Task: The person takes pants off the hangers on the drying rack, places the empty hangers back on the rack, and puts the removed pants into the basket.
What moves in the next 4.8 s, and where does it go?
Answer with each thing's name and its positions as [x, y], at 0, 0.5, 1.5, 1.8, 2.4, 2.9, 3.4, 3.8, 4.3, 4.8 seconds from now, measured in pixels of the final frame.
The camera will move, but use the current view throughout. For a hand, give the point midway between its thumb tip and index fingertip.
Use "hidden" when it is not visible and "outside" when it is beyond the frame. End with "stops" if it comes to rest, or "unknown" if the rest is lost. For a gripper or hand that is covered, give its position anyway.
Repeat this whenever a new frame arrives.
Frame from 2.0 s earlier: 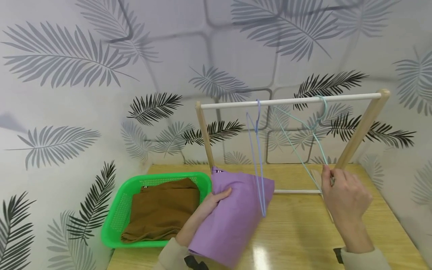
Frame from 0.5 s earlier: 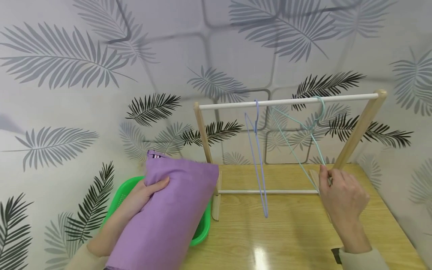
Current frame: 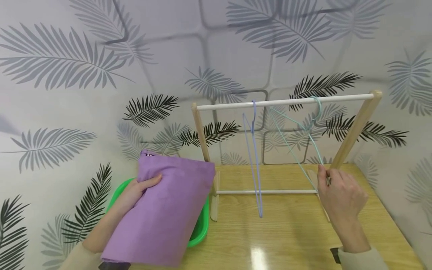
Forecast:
purple pants: [164, 210] [161, 207] [165, 200] [163, 203] [159, 207] stops
left hand: [168, 173] [165, 172] [162, 168] [158, 174] [151, 183] [147, 191] [147, 195] [155, 189] [172, 204] [176, 211]

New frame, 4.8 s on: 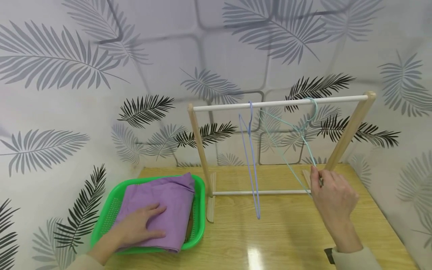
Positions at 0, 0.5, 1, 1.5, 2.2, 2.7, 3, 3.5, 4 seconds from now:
left hand: [172, 213] [174, 217] [176, 217] [174, 215] [183, 210] [192, 214] [193, 214] [195, 215] [189, 212]

